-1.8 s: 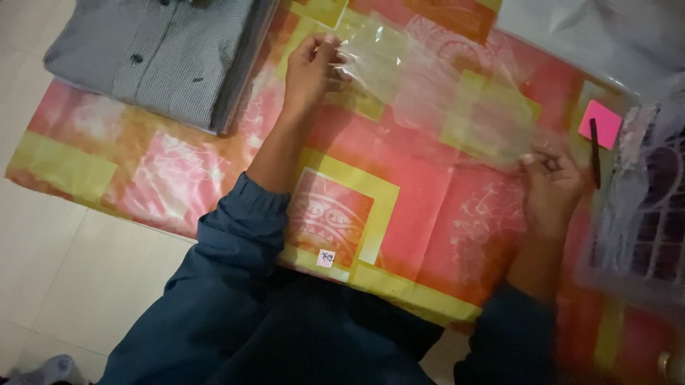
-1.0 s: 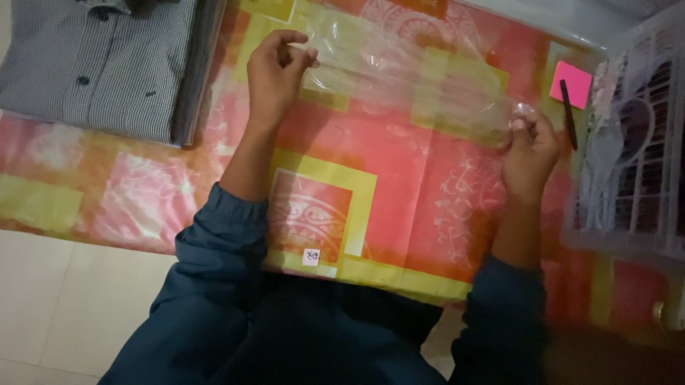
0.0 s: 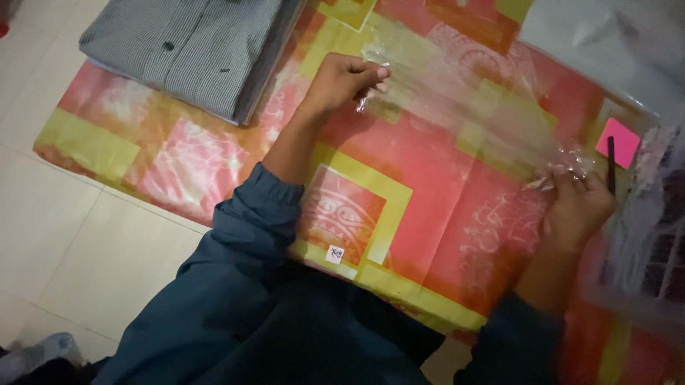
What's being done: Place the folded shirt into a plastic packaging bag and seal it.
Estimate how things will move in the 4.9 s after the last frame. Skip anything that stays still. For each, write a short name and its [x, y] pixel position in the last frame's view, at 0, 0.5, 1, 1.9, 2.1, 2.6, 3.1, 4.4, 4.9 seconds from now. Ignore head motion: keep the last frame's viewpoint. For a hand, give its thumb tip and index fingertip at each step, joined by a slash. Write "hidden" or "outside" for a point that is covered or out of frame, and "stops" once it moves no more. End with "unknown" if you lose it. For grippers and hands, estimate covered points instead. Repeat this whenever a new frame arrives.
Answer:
clear plastic packaging bag: [471, 112] [470, 114] [469, 110] [466, 113] [463, 114] [453, 120] [453, 113] [458, 107] [427, 112]
left hand: [387, 71]/[387, 79] [389, 75]/[367, 86] [387, 80]/[391, 87] [377, 73]/[371, 82] [367, 79]/[377, 60] [361, 78]/[369, 46] [367, 71]/[370, 48] [409, 108]/[414, 108] [319, 70]/[338, 91]
right hand: [552, 165]/[559, 167] [554, 167]/[561, 167] [555, 168]/[558, 166] [561, 171]/[560, 167] [556, 166]/[556, 181] [551, 174]/[525, 179] [531, 183]/[532, 169] [569, 142]/[567, 138] [548, 144]/[571, 108]

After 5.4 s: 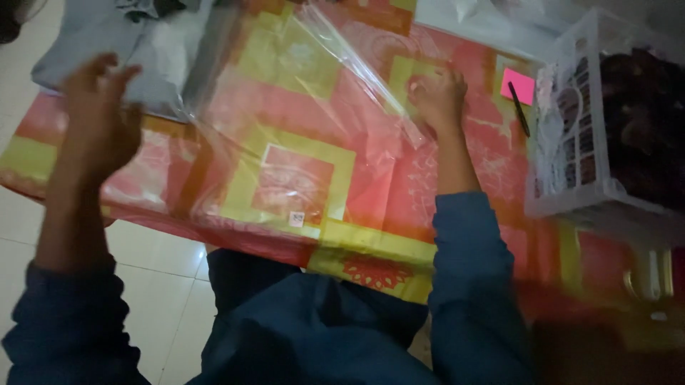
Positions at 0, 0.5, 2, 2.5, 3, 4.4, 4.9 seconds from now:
clear plastic packaging bag: [305, 128] [310, 131] [421, 115] [415, 107] [427, 67] [417, 84] [425, 80]
folded shirt stack with checked shirt on top: [134, 48] [134, 48] [134, 48] [134, 48] [134, 48] [166, 84] [207, 112]
left hand: [136, 106]/[136, 66] [256, 190]/[261, 167] [427, 37]/[440, 16] [391, 57]/[392, 38] [443, 31]/outside [154, 118]/[152, 95] [264, 167]/[265, 152]
right hand: [415, 84]/[434, 70] [417, 89]/[425, 88] [460, 137]/[463, 139] [460, 148]/[455, 151] [438, 108]/[442, 117] [450, 141]/[446, 144] [477, 128]/[471, 135]

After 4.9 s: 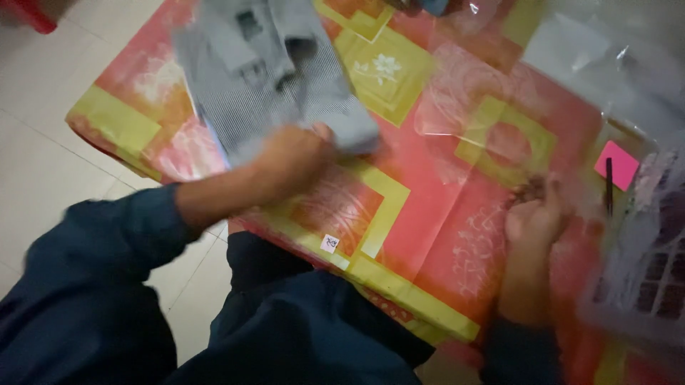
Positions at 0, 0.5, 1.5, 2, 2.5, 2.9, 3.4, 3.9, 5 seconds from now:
clear plastic packaging bag: [508, 107] [532, 114] [535, 123] [535, 123] [535, 123] [535, 123] [535, 123] [535, 123] [585, 140]
folded shirt stack with checked shirt on top: [273, 86] [306, 137] [316, 142] [327, 107] [333, 98] [328, 107] [396, 181] stops
left hand: [311, 151]/[316, 136] [343, 59]/[320, 46] [248, 111]/[218, 91] [236, 147]/[209, 113] [281, 17]/[280, 1] [295, 49]/[277, 56] [264, 140]/[260, 128] [461, 183]/[452, 169] [545, 170]/[553, 172]
right hand: [549, 176]/[539, 181] [575, 182]/[560, 183] [378, 200]/[377, 197] [403, 135]/[421, 118] [399, 157]/[400, 145] [400, 153]/[411, 135] [467, 152]/[482, 134] [582, 237]/[591, 225] [579, 206]/[586, 206]

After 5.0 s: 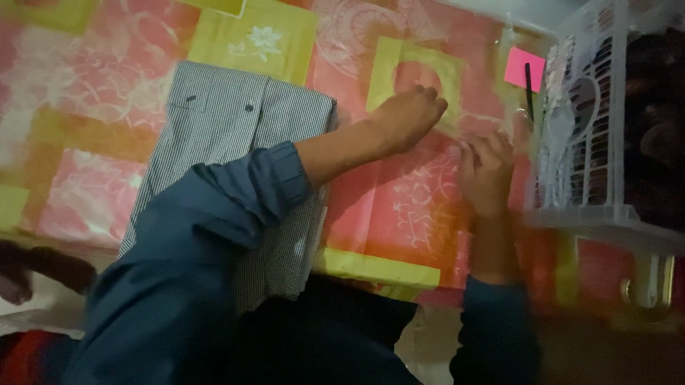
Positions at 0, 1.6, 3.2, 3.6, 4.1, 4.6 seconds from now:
clear plastic packaging bag: [439, 75] [425, 95] [370, 45] [296, 47] [301, 53] [308, 59]
left hand: [422, 114]/[430, 113] [415, 130]/[414, 86] outside [161, 9]/[156, 29] [164, 37]/[184, 33] [195, 68]/[213, 61]
right hand: [457, 142]/[463, 139] [486, 146]/[488, 146] [464, 117]/[464, 116] [418, 73]/[414, 98] [409, 84]/[397, 92] [400, 95]/[387, 95]

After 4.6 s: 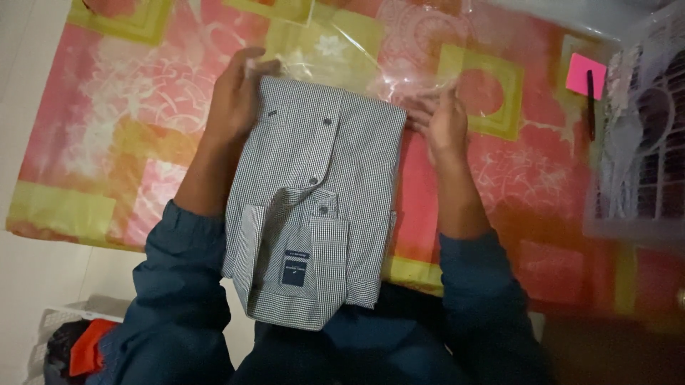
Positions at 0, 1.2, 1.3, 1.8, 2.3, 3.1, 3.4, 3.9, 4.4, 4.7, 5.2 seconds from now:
clear plastic packaging bag: [359, 48] [339, 47] [342, 52] [331, 67] [326, 60] [330, 125] [327, 137] [373, 113] [439, 22] [431, 34] [434, 38]
folded shirt stack with checked shirt on top: [316, 195] [317, 188] [318, 189] [309, 185] [309, 185] [317, 188] [318, 187] [365, 161] [432, 40] [430, 43] [432, 47]
left hand: [251, 58]/[265, 50] [230, 68]/[257, 74] [217, 67]/[254, 82] [214, 102]/[225, 103] [198, 64]/[194, 65] [243, 276]/[228, 218] [276, 286]/[241, 234] [304, 195]/[287, 196] [345, 54]/[336, 64] [326, 41]/[335, 63] [366, 109]/[355, 48]
right hand: [451, 85]/[432, 85] [448, 100]/[402, 109] [443, 103]/[401, 115] [407, 143]/[394, 171] [435, 109]/[434, 104] [389, 291]/[398, 202] [374, 273]/[359, 248] [401, 240]/[390, 223] [462, 112]/[496, 74] [489, 112]/[507, 96] [445, 151]/[484, 106]

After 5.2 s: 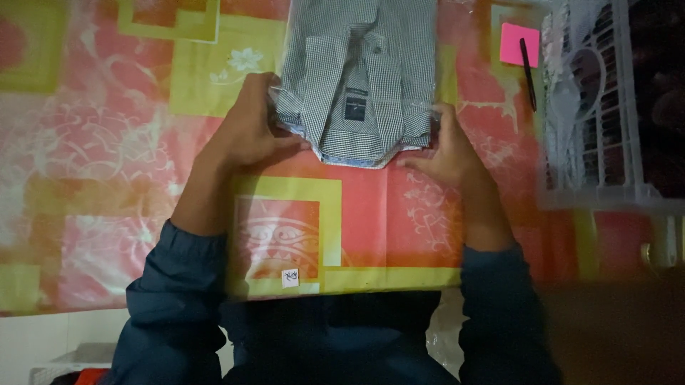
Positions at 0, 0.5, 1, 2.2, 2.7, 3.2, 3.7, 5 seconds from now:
clear plastic packaging bag: [361, 56] [363, 51] [365, 58] [352, 152] [363, 130] [358, 183] [364, 103] [372, 117]
folded shirt stack with checked shirt on top: [359, 66] [361, 54] [365, 58] [357, 155] [364, 61] [366, 131] [341, 73] [343, 89]
left hand: [305, 140]/[282, 79] [290, 106]/[268, 95] [300, 147]/[307, 122] [299, 259]/[319, 248] [287, 267]/[318, 234] [278, 207]/[287, 164] [308, 213]/[332, 168] [236, 158]/[233, 133]
right hand: [399, 162]/[430, 110] [433, 122]/[441, 108] [390, 163]/[415, 129] [397, 262]/[409, 272] [425, 248]/[425, 258] [447, 218]/[451, 184] [485, 90]/[507, 53] [418, 207]/[418, 200]

